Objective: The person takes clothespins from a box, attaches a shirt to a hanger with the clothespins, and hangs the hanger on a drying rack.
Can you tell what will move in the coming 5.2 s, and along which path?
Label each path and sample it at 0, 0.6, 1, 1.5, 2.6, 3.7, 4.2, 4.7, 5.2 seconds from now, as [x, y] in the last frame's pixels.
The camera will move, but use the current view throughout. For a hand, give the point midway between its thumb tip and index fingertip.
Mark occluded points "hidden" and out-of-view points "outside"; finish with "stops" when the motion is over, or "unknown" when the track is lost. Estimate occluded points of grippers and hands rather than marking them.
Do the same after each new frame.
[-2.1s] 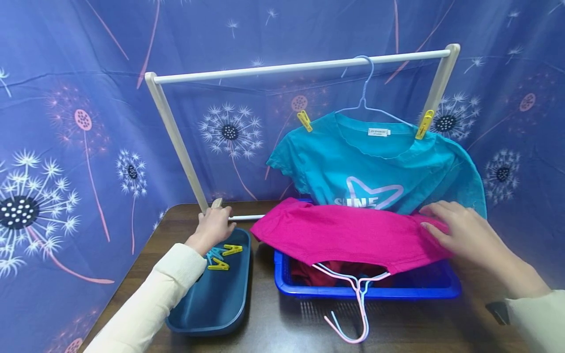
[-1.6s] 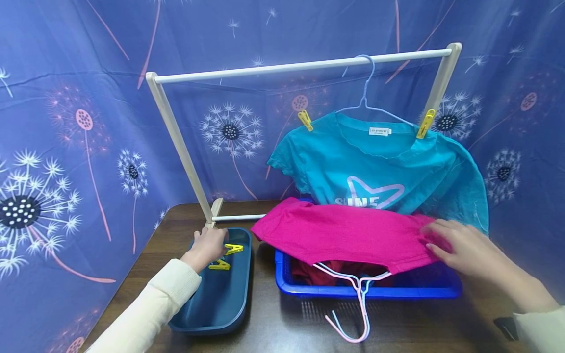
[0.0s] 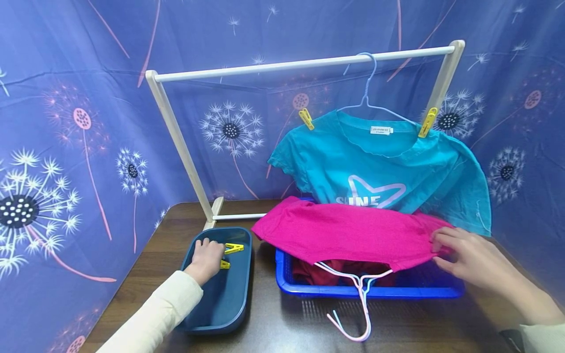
magenta T-shirt: [355, 234] [355, 234] [355, 231] [356, 228] [357, 217] [357, 212] stops
pink wire hanger: [361, 284] [361, 283] [362, 278] [364, 270] [361, 211] [365, 190] [366, 184] stops
yellow clothespin: [224, 265] [226, 263] [226, 262] [226, 260] [231, 225] [251, 189] [268, 192] [278, 194] [284, 197]
left hand: [222, 262] [223, 262] [222, 262] [222, 261] [231, 229] [251, 193] [268, 192] [277, 192] [285, 193]
right hand: [443, 260] [442, 259] [444, 255] [443, 249] [445, 226] [441, 211] stops

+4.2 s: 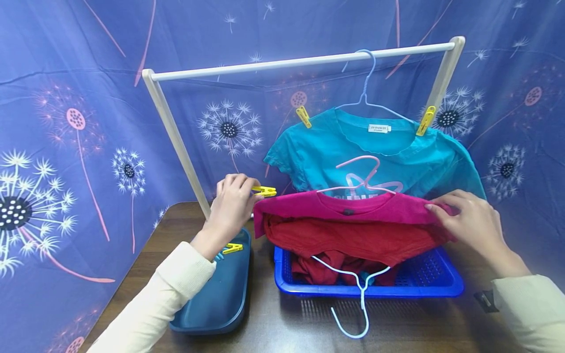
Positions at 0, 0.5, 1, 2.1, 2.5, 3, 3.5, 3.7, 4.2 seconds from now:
yellow clothespin: [265, 191] [275, 194] [281, 197] stops
left hand: [265, 192] [275, 191] [282, 193] [270, 195] [250, 211] [237, 230] [234, 242] [235, 245] [233, 249]

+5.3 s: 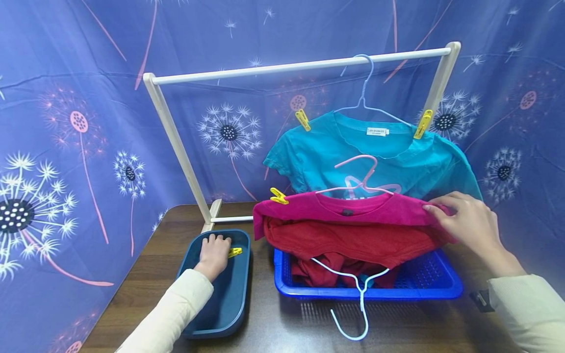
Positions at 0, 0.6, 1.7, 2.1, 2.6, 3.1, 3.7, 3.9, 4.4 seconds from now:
yellow clothespin: [235, 252] [234, 251] [231, 236] [231, 223] [235, 206] [243, 189] [268, 178] [281, 179] [313, 195]
left hand: [231, 251] [231, 251] [230, 239] [231, 224] [235, 207] [244, 191] [270, 178] [283, 180] [316, 194]

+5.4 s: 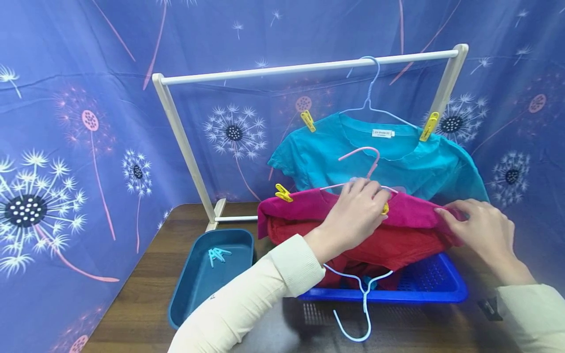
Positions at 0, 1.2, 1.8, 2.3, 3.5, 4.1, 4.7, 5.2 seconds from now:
magenta T-shirt: [331, 208] [349, 210] [349, 209] [351, 208] [329, 207] [359, 212] stops
yellow clothespin: [385, 208] hidden hidden hidden [415, 194] stops
left hand: [394, 209] [433, 190] [443, 191] [437, 195] [392, 210] [349, 197] [306, 184] [279, 193]

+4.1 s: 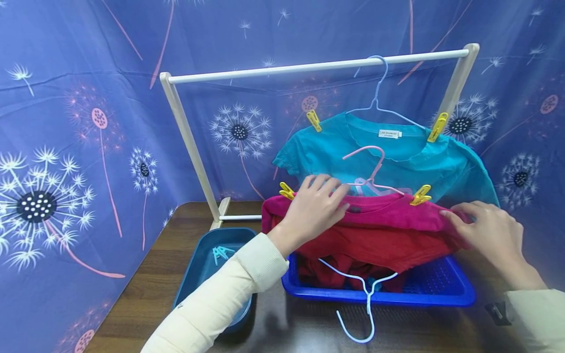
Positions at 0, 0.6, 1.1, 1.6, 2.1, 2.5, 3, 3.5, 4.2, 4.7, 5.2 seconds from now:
magenta T-shirt: [364, 213] [361, 212] [361, 212] [362, 211] [362, 212] [360, 209] [359, 201] [357, 190] [351, 174] [348, 167] [346, 174]
pink wire hanger: [371, 178] [371, 178] [372, 179] [372, 181] [371, 182] [369, 174] [370, 154] [369, 129] [353, 95] [349, 88] [347, 97]
yellow clothespin: [287, 191] [291, 194] [287, 193] [287, 194] [287, 194] [285, 189] [284, 174] [280, 153] [270, 127] [269, 121] [270, 129]
yellow clothespin: [421, 195] [421, 195] [421, 196] [421, 198] [422, 197] [421, 192] [423, 176] [424, 153] [408, 118] [402, 108] [399, 117]
left hand: [355, 197] [311, 184] [284, 193] [278, 199] [275, 203] [272, 199] [269, 185] [264, 166] [255, 143] [253, 137] [256, 144]
right hand: [460, 213] [459, 212] [460, 214] [460, 214] [460, 213] [460, 209] [465, 194] [465, 176] [455, 143] [450, 132] [447, 140]

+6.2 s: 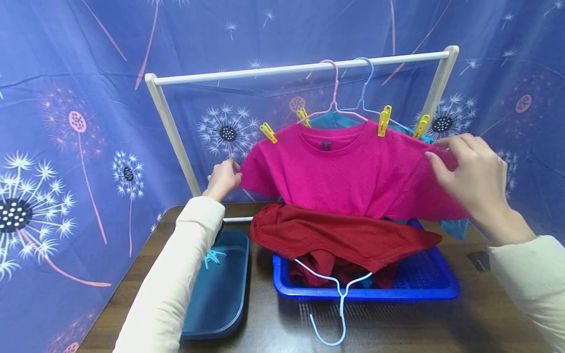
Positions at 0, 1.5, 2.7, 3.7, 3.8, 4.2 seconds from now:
light blue wire hanger: [343, 296] [343, 296] [341, 295] [343, 281] stops
left hand: [243, 171] [224, 241] [224, 254] [223, 255] [223, 255] [226, 260]
right hand: [444, 148] [410, 242] [409, 252] [410, 247] stops

